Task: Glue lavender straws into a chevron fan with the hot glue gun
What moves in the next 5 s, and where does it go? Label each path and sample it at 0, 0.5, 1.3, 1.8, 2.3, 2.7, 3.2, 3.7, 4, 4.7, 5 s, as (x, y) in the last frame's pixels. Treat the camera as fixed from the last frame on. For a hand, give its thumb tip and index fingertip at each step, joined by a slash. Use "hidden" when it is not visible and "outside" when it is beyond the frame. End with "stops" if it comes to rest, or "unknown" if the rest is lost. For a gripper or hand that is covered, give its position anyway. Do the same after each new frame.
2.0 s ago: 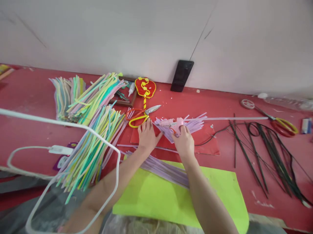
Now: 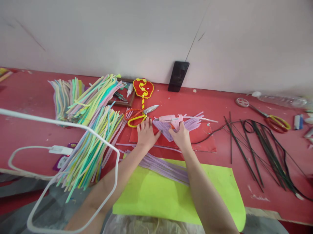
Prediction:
pink hot glue gun: (175, 120) (174, 121) (174, 121) (177, 120) (176, 120) (176, 120) (177, 120) (177, 120) (178, 120) (205, 117) (206, 121)
right hand: (170, 128)/(175, 123) (169, 128)/(174, 123) (169, 128)/(174, 123) (171, 125)/(176, 124) (172, 124)/(176, 124) (172, 124)/(176, 125) (172, 124)/(176, 124) (172, 124)/(177, 123) (173, 124)/(177, 124) (201, 122)/(201, 124) (205, 125)/(209, 125)

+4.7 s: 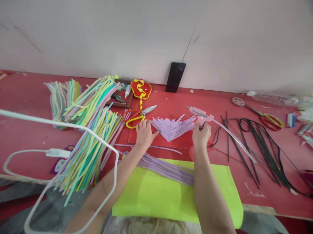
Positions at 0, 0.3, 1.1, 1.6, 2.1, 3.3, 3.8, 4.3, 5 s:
right hand: (198, 122)/(198, 124) (202, 125)/(206, 125) (164, 129)/(158, 125) (157, 130)/(155, 127) stops

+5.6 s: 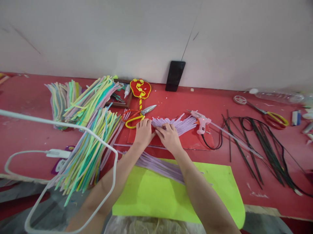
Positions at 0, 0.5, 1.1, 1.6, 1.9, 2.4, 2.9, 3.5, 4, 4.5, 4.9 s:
single lavender straw: (151, 146) (151, 146) (151, 146) (151, 146) (151, 146) (149, 147) (193, 132) (189, 105) (168, 123) (163, 123) (162, 136)
right hand: (157, 131)/(155, 128) (160, 130)/(156, 128) (159, 131)/(156, 129) (163, 131)/(160, 131) (166, 151)/(167, 151) (174, 157)/(173, 158) (210, 146)/(211, 145) (200, 137)/(205, 129) (170, 138)/(164, 134) (181, 131)/(171, 132) (187, 126)/(180, 137)

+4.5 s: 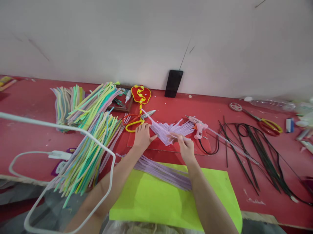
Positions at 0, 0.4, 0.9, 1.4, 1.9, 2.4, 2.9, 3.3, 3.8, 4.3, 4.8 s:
single lavender straw: (161, 128) (160, 140) (157, 143) (156, 143) (156, 144) (162, 146) (164, 137) (167, 136) (168, 136) (165, 137) (164, 138)
left hand: (155, 133)/(150, 125) (156, 134)/(151, 126) (156, 134)/(151, 125) (156, 134)/(151, 126) (155, 132)/(150, 123) (163, 144)/(165, 136) (162, 139)/(161, 138) (162, 138)/(161, 136) (159, 135)/(158, 134) (160, 136)/(162, 137) (159, 137)/(162, 137)
right hand: (178, 136)/(169, 137) (184, 131)/(178, 142) (176, 133)/(171, 138) (176, 133)/(171, 138) (175, 133)/(172, 138) (195, 130)/(184, 135) (181, 132)/(178, 135) (176, 133)/(173, 136) (177, 133)/(173, 137) (173, 136)/(170, 133) (196, 133)/(200, 137)

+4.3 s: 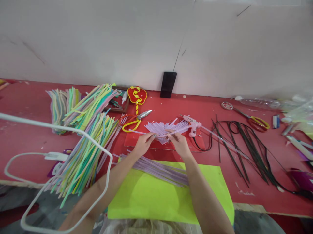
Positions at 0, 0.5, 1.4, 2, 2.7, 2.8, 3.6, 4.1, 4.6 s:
pink hot glue gun: (194, 124) (194, 124) (196, 123) (196, 121) (204, 124) (204, 126) stops
left hand: (156, 135)/(158, 136) (155, 136)/(158, 136) (157, 138)/(161, 137) (159, 141)/(163, 136) (159, 141)/(163, 136) (159, 141)/(163, 136) (159, 143)/(162, 136) (156, 139)/(157, 138) (155, 139)/(156, 137)
right hand: (168, 134)/(165, 132) (191, 131)/(195, 135) (192, 132)/(194, 134) (193, 130)/(195, 134) (199, 132)/(201, 135) (198, 133)/(201, 135) (197, 130)/(204, 133) (184, 130)/(182, 133) (179, 131)/(178, 134)

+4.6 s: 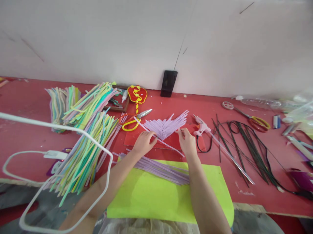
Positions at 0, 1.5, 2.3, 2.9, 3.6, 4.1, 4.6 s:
left hand: (155, 139)/(156, 136) (157, 140)/(159, 136) (153, 136)/(155, 134) (157, 138)/(160, 137) (157, 138)/(160, 137) (144, 126)/(148, 127) (154, 134)/(159, 129)
right hand: (179, 131)/(178, 133) (170, 132)/(167, 130) (167, 134)/(164, 133) (162, 136)/(161, 134) (170, 131)/(171, 134) (161, 145)/(162, 146) (164, 141)/(162, 136)

